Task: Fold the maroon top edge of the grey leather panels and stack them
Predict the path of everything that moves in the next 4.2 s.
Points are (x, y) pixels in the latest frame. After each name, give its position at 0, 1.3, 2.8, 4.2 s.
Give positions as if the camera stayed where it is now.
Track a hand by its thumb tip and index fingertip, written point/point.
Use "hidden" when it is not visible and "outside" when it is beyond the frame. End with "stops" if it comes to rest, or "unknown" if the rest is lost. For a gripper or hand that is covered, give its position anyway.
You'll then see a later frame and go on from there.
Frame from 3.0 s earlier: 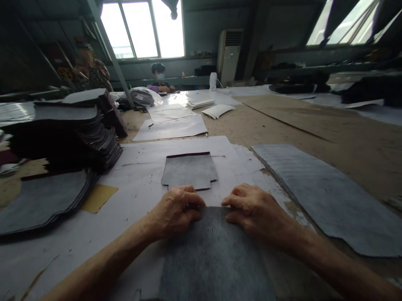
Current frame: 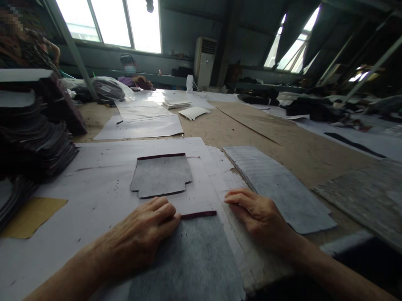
grey leather panel with maroon edge: (192, 261) (179, 262) (177, 259) (185, 259)
left hand: (168, 226)/(183, 226) (147, 225)/(164, 222) (128, 254)/(142, 252) (138, 233)/(147, 228)
right hand: (233, 203)/(223, 205) (187, 232)/(184, 231) (168, 224)/(144, 222) (173, 221)/(170, 217)

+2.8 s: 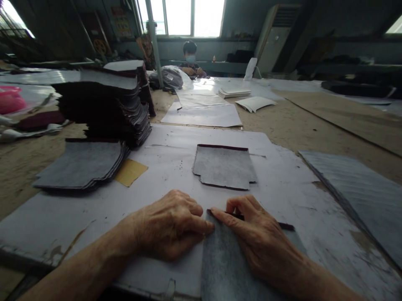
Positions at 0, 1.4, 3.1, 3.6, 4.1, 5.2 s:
grey leather panel with maroon edge: (245, 263) (261, 275) (230, 166) (228, 165) (233, 168) (233, 168)
grey leather panel with maroon edge: (361, 201) (361, 201) (361, 201) (361, 201) (361, 201) (390, 226)
left hand: (198, 235)/(207, 237) (210, 220)/(216, 217) (205, 142)/(201, 143) (204, 143)/(200, 141) unknown
right hand: (237, 222)/(212, 211) (238, 220)/(235, 215) (240, 146)/(243, 148) (238, 143)/(241, 142) (262, 155)/(264, 150) outside

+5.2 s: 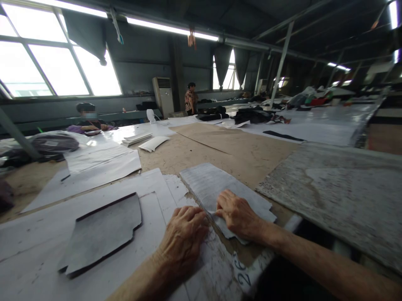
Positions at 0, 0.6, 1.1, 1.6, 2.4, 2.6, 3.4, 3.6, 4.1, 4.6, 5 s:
grey leather panel with maroon edge: (225, 196) (211, 225) (191, 268) outside (151, 293) (153, 290) outside outside outside outside outside
left hand: (205, 228)/(211, 219) (212, 231)/(214, 216) (171, 207)/(191, 225) (102, 289)/(121, 277) unknown

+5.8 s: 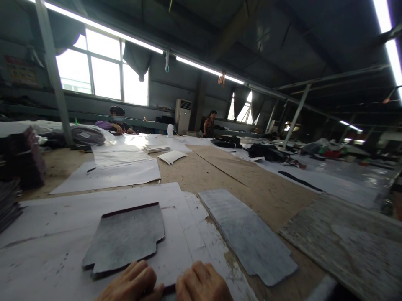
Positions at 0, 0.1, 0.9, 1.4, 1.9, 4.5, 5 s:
grey leather panel with maroon edge: (170, 294) outside outside outside outside hidden hidden
right hand: (188, 279)/(177, 286) (173, 288)/(164, 294) (160, 300)/outside outside outside unknown

